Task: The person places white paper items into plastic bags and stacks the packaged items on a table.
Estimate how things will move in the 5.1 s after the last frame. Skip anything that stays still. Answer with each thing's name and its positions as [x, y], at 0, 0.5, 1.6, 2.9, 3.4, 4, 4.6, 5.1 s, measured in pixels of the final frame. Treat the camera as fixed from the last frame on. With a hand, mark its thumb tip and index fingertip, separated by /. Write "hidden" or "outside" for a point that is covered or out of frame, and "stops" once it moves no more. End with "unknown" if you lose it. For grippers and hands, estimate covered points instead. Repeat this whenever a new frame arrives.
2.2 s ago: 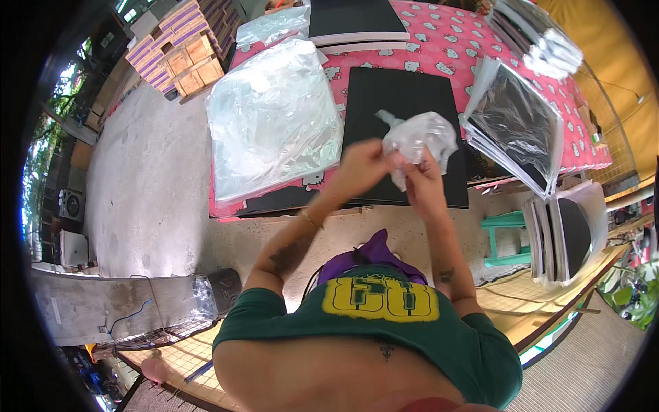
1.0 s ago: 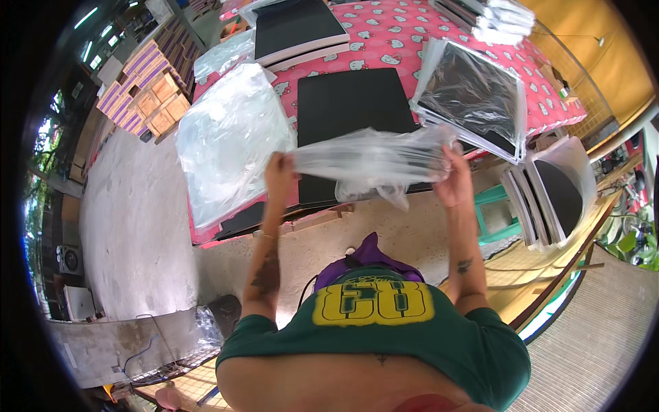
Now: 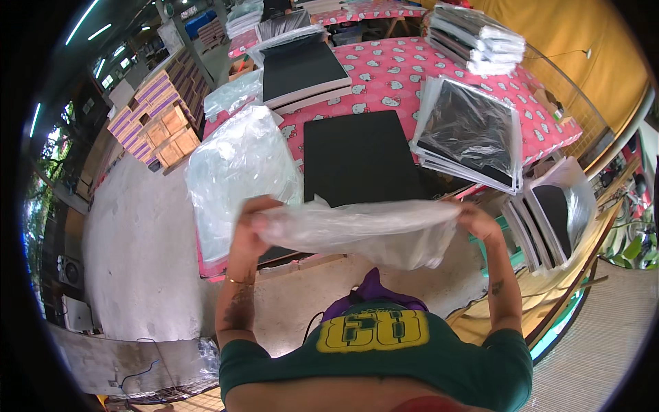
clear plastic bag: [362, 229] [413, 242] [358, 232] [482, 103] [474, 115] [462, 128] stops
black and white paper board: [358, 167] [358, 167] [359, 186] [480, 106] [473, 117] [462, 128] stops
clear plastic bag: hidden hidden hidden hidden hidden [245, 179] [308, 179] [351, 176]
clear plastic bag: hidden hidden hidden hidden hidden hidden [238, 180] [252, 178]
left hand: [301, 238]/[301, 222] [307, 254]/[309, 254] [285, 243]/[279, 225] [413, 121]/[413, 124] [413, 142]/[414, 143] [253, 198]/[250, 196] [266, 189]/[249, 179] [325, 176]/[322, 177]
right hand: [459, 211]/[449, 206] [473, 198]/[463, 195] [452, 229]/[452, 215] [515, 152]/[513, 155] [476, 177]/[485, 164] [348, 190]/[346, 181] [329, 179]/[325, 178] [375, 176]/[366, 177]

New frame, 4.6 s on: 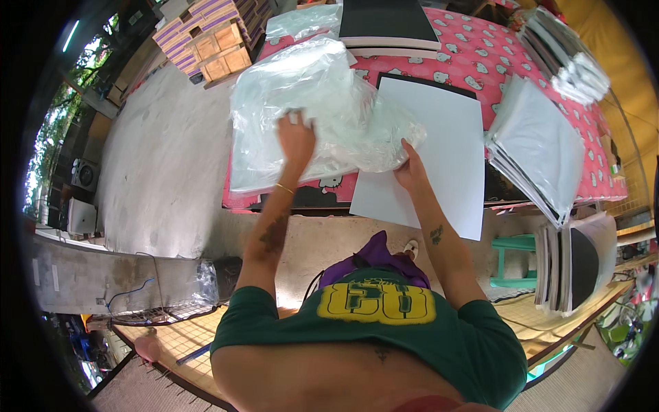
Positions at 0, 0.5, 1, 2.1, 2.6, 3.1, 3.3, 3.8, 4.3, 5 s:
clear plastic bag: [376, 132] [440, 150] [458, 172] [519, 212] [555, 350] [521, 179] [544, 256] [574, 258] [516, 246] [422, 236]
clear plastic bag: [299, 111] [315, 113] [224, 71] [298, 111] stops
left hand: [326, 129]/[309, 112] [399, 137]/[395, 137] [268, 93]/[266, 92] [422, 161]/[421, 163] [343, 146]/[333, 118] [373, 150]/[368, 136] [343, 162]/[349, 148] [384, 189]/[387, 179] [322, 156]/[341, 160] [346, 221]/[347, 204]
right hand: [400, 140]/[394, 138] [453, 157]/[441, 154] [514, 186]/[507, 179] [456, 178]/[456, 165] [500, 221]/[491, 201] [523, 199]/[528, 185] [501, 236]/[498, 227] [553, 170]/[534, 175] [469, 264]/[462, 260] [472, 248]/[482, 234]

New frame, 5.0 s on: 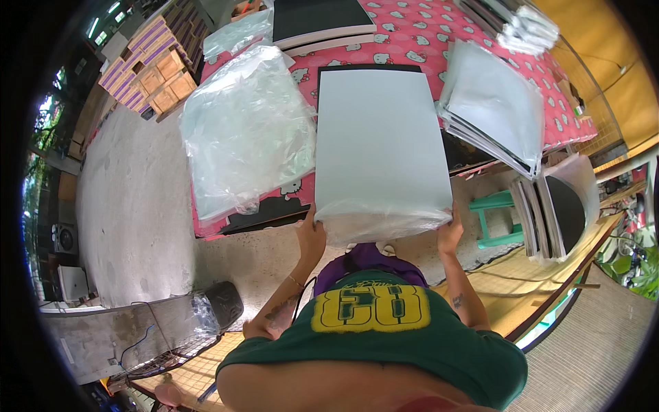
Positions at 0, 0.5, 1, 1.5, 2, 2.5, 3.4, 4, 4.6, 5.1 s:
clear plastic bag: [381, 222] [399, 66] [395, 33] [515, 67] [493, 97] [505, 103] stops
black and white paper board: [381, 144] [395, 73] [386, 38] [509, 72] [493, 97] [505, 103] stops
clear plastic bag: hidden hidden hidden hidden hidden [243, 129] [423, 115] [419, 124] [425, 149] [403, 151]
clear plastic bag: [247, 132] [247, 132] [247, 132] [247, 132] [247, 132] [247, 132] [237, 72] [255, 132] stops
left hand: [314, 223]/[311, 207] [234, 94]/[244, 78] [316, 115]/[319, 114] [440, 81]/[440, 86] [354, 112]/[352, 111] [260, 117]/[262, 99] [168, 98]/[167, 97] [385, 127]/[374, 133] [396, 146]/[387, 156] [315, 149]/[311, 154]
right hand: [446, 218]/[452, 202] [553, 113]/[541, 89] [454, 125]/[449, 126] [533, 133]/[530, 132] [529, 142]/[536, 146] [330, 142]/[330, 122] [450, 95]/[444, 97] [403, 144]/[413, 140] [408, 157]/[403, 155] [463, 150]/[458, 137]

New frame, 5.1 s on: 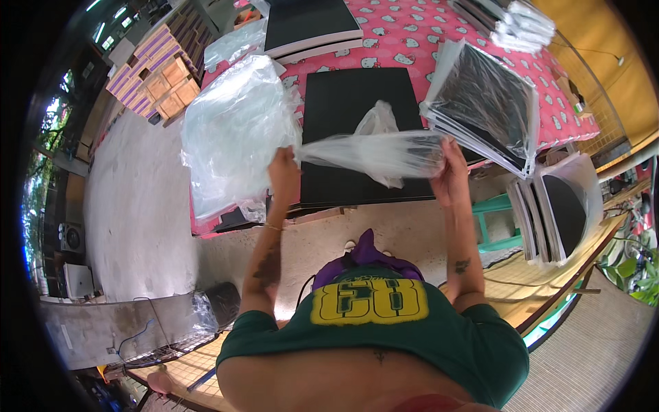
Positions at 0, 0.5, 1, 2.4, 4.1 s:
clear plastic bag: [379, 150] [406, 167] [380, 94] [414, 202] [358, 60]
black and white paper board: [362, 132] [362, 132] [362, 132] [362, 132] [363, 68]
left hand: [297, 150]/[295, 155] [336, 141]/[343, 134] [313, 124]/[313, 96] [328, 242]/[333, 230] [214, 69]/[221, 52]
right hand: [437, 147]/[434, 134] [465, 142]/[466, 125] [457, 148]/[477, 110] [504, 160]/[462, 137] [523, 81]/[507, 64]

